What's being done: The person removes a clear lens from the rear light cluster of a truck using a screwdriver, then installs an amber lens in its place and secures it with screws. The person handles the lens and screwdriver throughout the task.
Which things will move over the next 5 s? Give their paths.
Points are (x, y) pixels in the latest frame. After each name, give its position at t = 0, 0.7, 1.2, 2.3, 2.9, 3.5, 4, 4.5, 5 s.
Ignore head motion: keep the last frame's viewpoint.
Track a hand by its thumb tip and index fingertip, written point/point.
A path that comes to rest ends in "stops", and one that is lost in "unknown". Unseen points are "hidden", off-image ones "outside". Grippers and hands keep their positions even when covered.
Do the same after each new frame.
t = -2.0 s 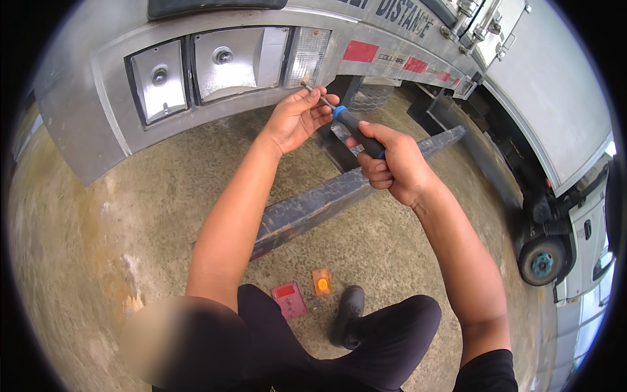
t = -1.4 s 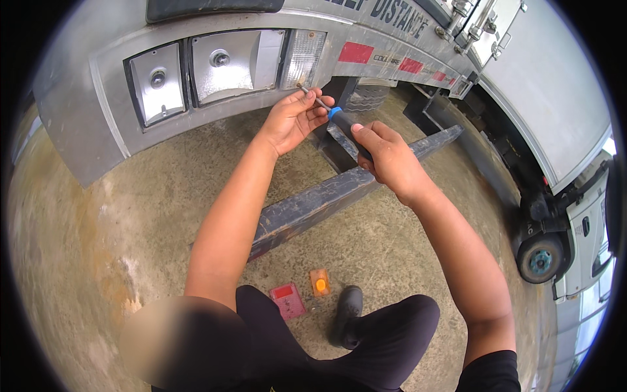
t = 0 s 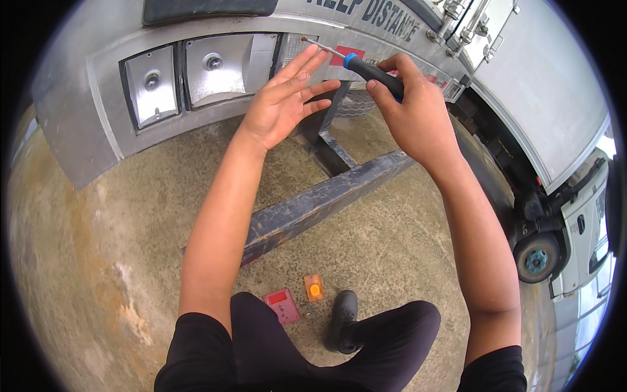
screwdriver with black and blue handle: (355, 64) (353, 62) (354, 66) (383, 266) (386, 271) (384, 278) (386, 281) (389, 271) (345, 261)
amber lens: (313, 288) (313, 288) (313, 288) (313, 288) (313, 288) (313, 288) (314, 288) (325, 281) (341, 269)
left hand: (307, 74)/(316, 48) (304, 73)/(315, 49) (303, 73)/(316, 50) (339, 270)/(334, 272) (293, 301)/(291, 302) (293, 295)/(294, 295) (301, 296)/(299, 291) (309, 284)/(308, 282) (306, 267)/(308, 267)
right hand: (373, 85)/(386, 74) (369, 83)/(385, 75) (369, 76)/(383, 79) (396, 275)/(390, 261) (400, 280)/(396, 271) (401, 286)/(394, 276) (401, 290)/(395, 279) (402, 281)/(397, 269) (358, 278)/(349, 256)

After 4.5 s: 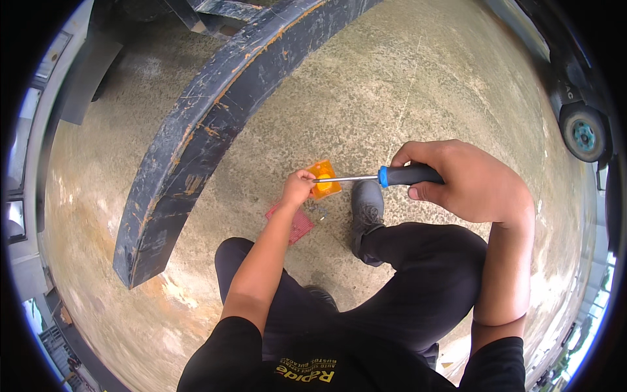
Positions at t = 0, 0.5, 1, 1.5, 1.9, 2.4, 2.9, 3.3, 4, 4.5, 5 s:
screwdriver with black and blue handle: (389, 176) (284, 192) (304, 162) (333, 147) (333, 151) (327, 159) (334, 158) (313, 143) (99, 159) (149, 86) (143, 133)
amber lens: (323, 179) (249, 238) (277, 211) (287, 185) (282, 191) (274, 203) (274, 215) (261, 206) (102, 258) (71, 198) (75, 204)
left hand: (313, 181)/(313, 178) (258, 196)/(265, 192) (290, 206)/(291, 205) (294, 218)/(292, 216) (293, 219)/(291, 217) (293, 219)/(292, 216) (294, 214)/(296, 214) (309, 212)/(311, 211) (137, 252)/(137, 229) (89, 207)/(94, 200) (94, 204)/(99, 202)
right hand: (417, 194)/(404, 170) (319, 214)/(286, 181) (331, 182)/(328, 163) (357, 179)/(356, 158) (355, 180)/(350, 160) (351, 189)/(344, 169) (351, 189)/(349, 171) (331, 178)/(334, 158) (141, 215)/(130, 187) (162, 106)/(163, 98) (143, 149)/(150, 134)

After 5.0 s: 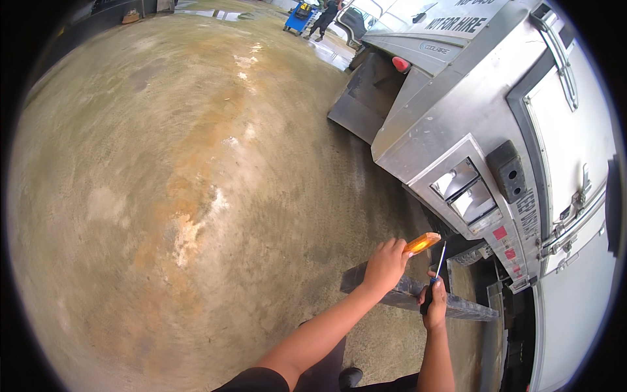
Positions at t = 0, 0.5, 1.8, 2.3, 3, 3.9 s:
screwdriver with black and blue handle: (434, 282) (356, 350) (260, 282) (253, 279) (252, 271) (284, 308)
amber lens: (421, 244) (409, 251) (420, 246) (420, 248) (413, 251) (414, 252)
small light bulbs: (325, 362) (325, 362) (251, 269) (242, 266) (242, 255) (274, 297)
right hand: (430, 285)/(426, 279) (349, 356)/(349, 353) (246, 269)/(242, 265) (238, 267)/(232, 262) (237, 256)/(232, 251) (268, 296)/(268, 291)

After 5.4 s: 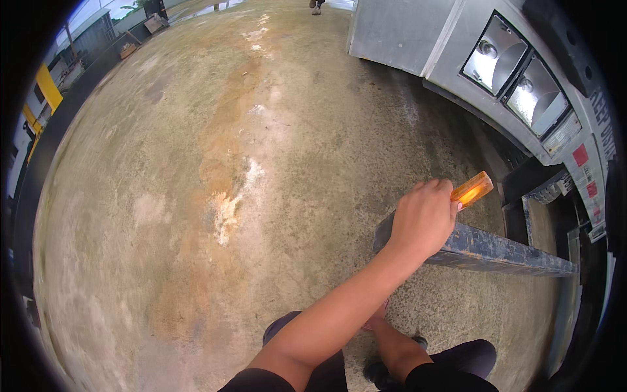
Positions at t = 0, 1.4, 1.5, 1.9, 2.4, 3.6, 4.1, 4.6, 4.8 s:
screwdriver with black and blue handle: hidden (343, 255) (369, 309) (536, 179) hidden hidden hidden hidden hidden
amber lens: (470, 191) (463, 197) (463, 196) (466, 193) (471, 189) (493, 66) (493, 63) (495, 62) (485, 60)
left hand: (457, 202)/(444, 198) (451, 204)/(441, 198) (450, 204)/(439, 198) (455, 210)/(448, 206) (458, 198)/(444, 190) (483, 68)/(467, 70) (481, 67)/(466, 69) (481, 69)/(463, 64) (469, 62)/(451, 58)
right hand: (360, 299)/(364, 292) (318, 258)/(319, 260) (341, 296)/(342, 295) (453, 211)/(433, 202) unknown

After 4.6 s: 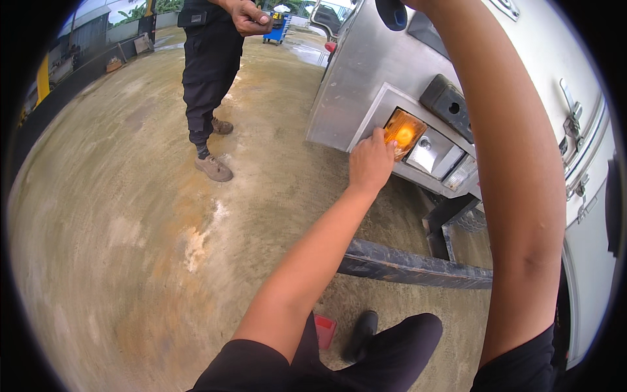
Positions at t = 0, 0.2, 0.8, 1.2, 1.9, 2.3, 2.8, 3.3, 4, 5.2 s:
screwdriver with black and blue handle: (390, 12) (465, 141) (397, 165) (412, 152) (402, 191) (410, 183) (411, 189) (383, 181) (406, 167) (406, 206)
amber lens: (403, 134) (395, 134) (382, 129) (385, 130) (381, 130) (389, 142) (397, 150) (383, 131) (386, 130) (383, 122)
left hand: (391, 141)/(380, 138) (384, 137)/(371, 136) (378, 133)/(366, 131) (377, 130)/(367, 132) (363, 144)/(352, 142) (382, 149)/(374, 141) (410, 131)/(410, 119) (376, 138)/(361, 136) (377, 136)/(362, 139) (387, 142)/(391, 139)
right hand: outside (428, 124)/(423, 128) (387, 153)/(398, 152) (403, 138)/(405, 145) (391, 181)/(399, 184) (397, 168)/(415, 152) (404, 165)/(401, 168) (387, 154)/(380, 155) (396, 148)/(395, 163) (399, 204)/(401, 188)

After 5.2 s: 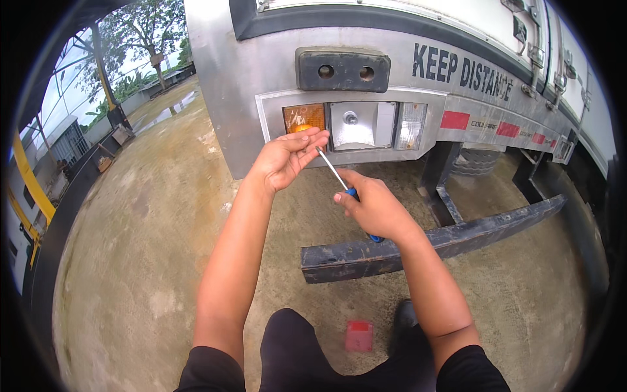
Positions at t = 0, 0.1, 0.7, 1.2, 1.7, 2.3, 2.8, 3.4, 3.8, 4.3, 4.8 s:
screwdriver with black and blue handle: (351, 193) (346, 192) (337, 195) (335, 195) (322, 197) (320, 197) (319, 199) (320, 207) (318, 204) (307, 196) (317, 193)
left hand: (306, 138)/(316, 130) (307, 134)/(315, 126) (308, 135)/(314, 126) (308, 135)/(314, 125) (306, 136)/(312, 125) (305, 136)/(311, 125) (304, 134)/(310, 125) (296, 137)/(307, 133) (289, 126)/(298, 125) (289, 125)/(296, 125) (313, 153)/(319, 161)
right hand: (339, 195)/(341, 175) (330, 195)/(333, 177) (323, 196)/(327, 178) (323, 194)/(325, 178) (322, 179)/(309, 178) (324, 182)/(309, 177) (321, 182)/(307, 174) (319, 191)/(309, 182) (317, 188)/(309, 183) (314, 173)/(302, 171) (317, 178)/(314, 183)

